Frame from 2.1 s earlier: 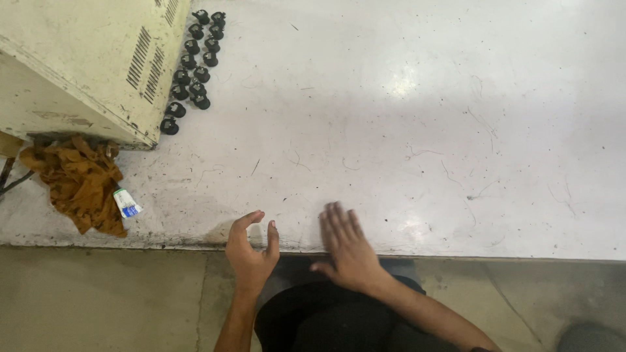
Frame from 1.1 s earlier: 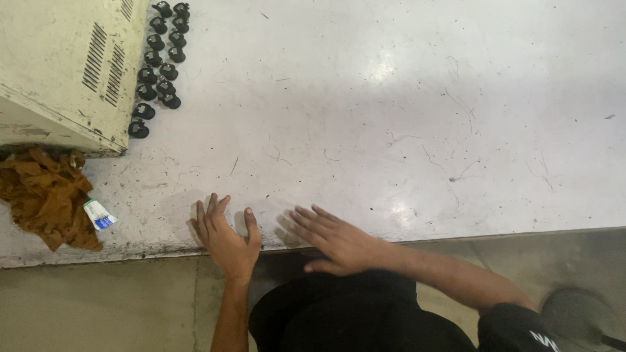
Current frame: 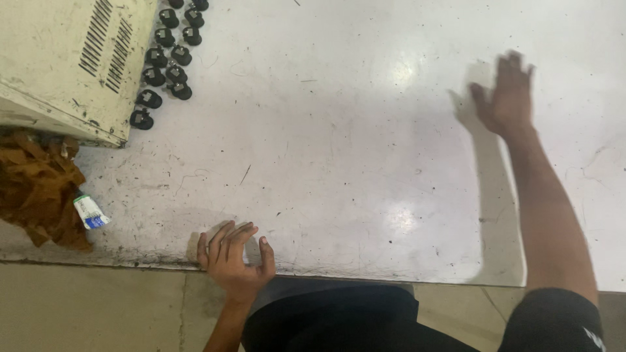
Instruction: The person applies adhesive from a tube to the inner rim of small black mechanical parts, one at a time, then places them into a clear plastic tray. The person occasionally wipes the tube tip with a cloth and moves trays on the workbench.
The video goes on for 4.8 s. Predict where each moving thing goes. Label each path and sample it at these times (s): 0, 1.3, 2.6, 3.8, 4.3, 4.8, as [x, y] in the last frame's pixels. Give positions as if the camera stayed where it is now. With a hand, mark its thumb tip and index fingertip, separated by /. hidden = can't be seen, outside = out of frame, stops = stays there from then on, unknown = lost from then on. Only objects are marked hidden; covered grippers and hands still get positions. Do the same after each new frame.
orange-brown stained cloth: [37, 188] [37, 188] [37, 188] [45, 177] [46, 169] [119, 227]
adhesive tube with black nozzle: [90, 212] [90, 212] [267, 237] [260, 256] [262, 262] [244, 266]
left hand: [258, 238]/[254, 230] [263, 233]/[257, 224] [277, 242]/[263, 224] [86, 223]/[73, 215] [77, 203]/[68, 193] [182, 241]/[178, 234]
right hand: [469, 89]/[499, 59] [542, 142]/[552, 137] [293, 258]/[293, 223] [268, 260]/[264, 242] [270, 266]/[265, 248] [250, 266]/[242, 251]

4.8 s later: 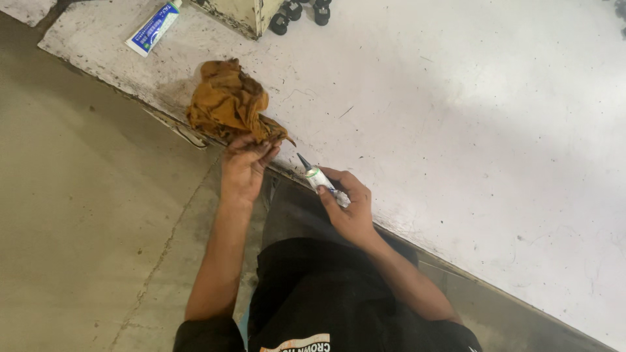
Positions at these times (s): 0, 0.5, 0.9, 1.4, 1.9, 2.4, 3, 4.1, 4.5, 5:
orange-brown stained cloth: [230, 103] [244, 109] [266, 116] [266, 120] [288, 127] [286, 132] [304, 158] [316, 174] [326, 184] [325, 191]
adhesive tube with black nozzle: [322, 183] [333, 180] [340, 181] [340, 182] [320, 170] [315, 179] [319, 181] [322, 205] [322, 215] [326, 218]
left hand: [263, 144]/[263, 135] [272, 150]/[264, 135] [260, 108]/[255, 99] [244, 112]/[246, 101] [284, 158]/[279, 131] [284, 162]/[279, 141] [285, 184]/[293, 170] [292, 189]/[292, 178] [310, 196]/[301, 183] [311, 198]/[299, 185]
right hand: [322, 187]/[321, 171] [331, 185]/[330, 169] [336, 186]/[336, 170] [335, 187]/[335, 170] [317, 173]/[319, 158] [311, 182]/[310, 163] [326, 180]/[323, 172] [331, 212]/[331, 198] [324, 226]/[327, 219] [317, 233]/[318, 228]

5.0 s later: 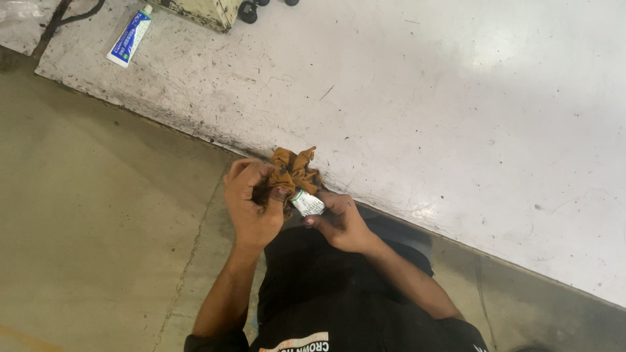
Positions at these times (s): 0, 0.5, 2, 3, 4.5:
orange-brown stained cloth: [291, 174] [295, 174] [316, 177] [313, 178] [324, 192]
adhesive tube with black nozzle: [306, 202] [308, 204] [319, 217] [322, 217] [333, 231]
left hand: [288, 184]/[274, 171] [289, 180]/[278, 172] [309, 182]/[303, 169] [308, 190]/[297, 177] [312, 198]/[309, 190]
right hand: [305, 218]/[305, 213] [309, 212]/[303, 214] [319, 243]/[307, 233] [331, 233]/[327, 227] [331, 266]/[336, 247]

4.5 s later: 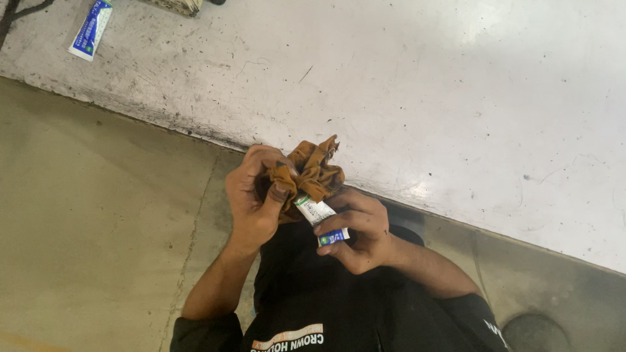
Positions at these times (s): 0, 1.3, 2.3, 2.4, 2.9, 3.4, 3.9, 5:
orange-brown stained cloth: [305, 174] [296, 164] [297, 169] [299, 171] [307, 180] [298, 168] [283, 165] [53, 16]
adhesive tube with black nozzle: [318, 214] [327, 189] [325, 194] [322, 199] [330, 192] [323, 193] [331, 179] [337, 175]
left hand: [292, 181]/[290, 173] [283, 183]/[293, 180] [280, 189]/[290, 180] [281, 189]/[293, 183] [305, 179]/[299, 173] [284, 182]/[292, 176] [262, 159]/[262, 151] [28, 28]/outside
right hand: [319, 248]/[322, 230] [331, 192]/[325, 180] [325, 200]/[325, 188] [326, 201]/[321, 192] [335, 194]/[340, 190] [321, 199]/[320, 185] [329, 186]/[329, 170] [344, 178]/[335, 169]

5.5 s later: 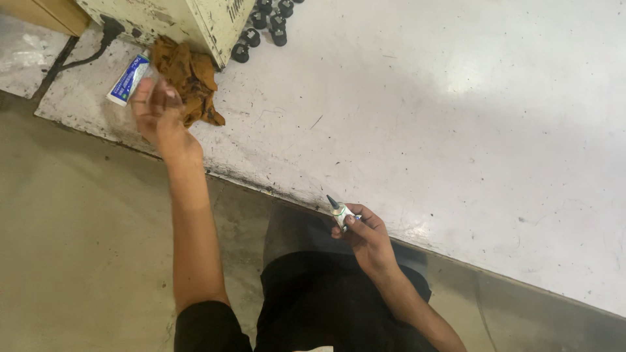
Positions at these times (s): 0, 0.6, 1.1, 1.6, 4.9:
adhesive tube with black nozzle: [342, 216] [372, 198] [461, 210] [493, 222] [486, 213]
left hand: [175, 99]/[151, 85] [277, 169]/[270, 161] [278, 162]/[270, 148] [276, 163]/[271, 151] outside
right hand: [350, 218]/[343, 211] [382, 204]/[374, 194] [462, 215]/[464, 208] [489, 228]/[501, 227] [484, 220]/[495, 217]

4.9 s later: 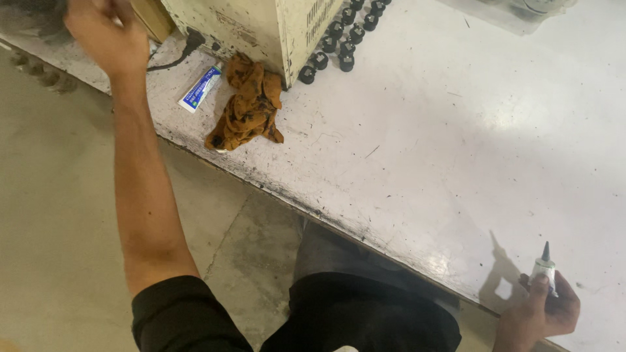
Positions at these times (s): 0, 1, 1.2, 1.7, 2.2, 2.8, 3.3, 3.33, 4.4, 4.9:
adhesive tube with black nozzle: [543, 275] [540, 275] [539, 275] [539, 284] stops
left hand: outside [220, 122]/[218, 107] [317, 179]/[309, 183] outside outside [372, 227]/[376, 245] [388, 239]/[374, 242] [387, 238]/[375, 240] [384, 225]/[382, 224] [382, 224]/[381, 223]

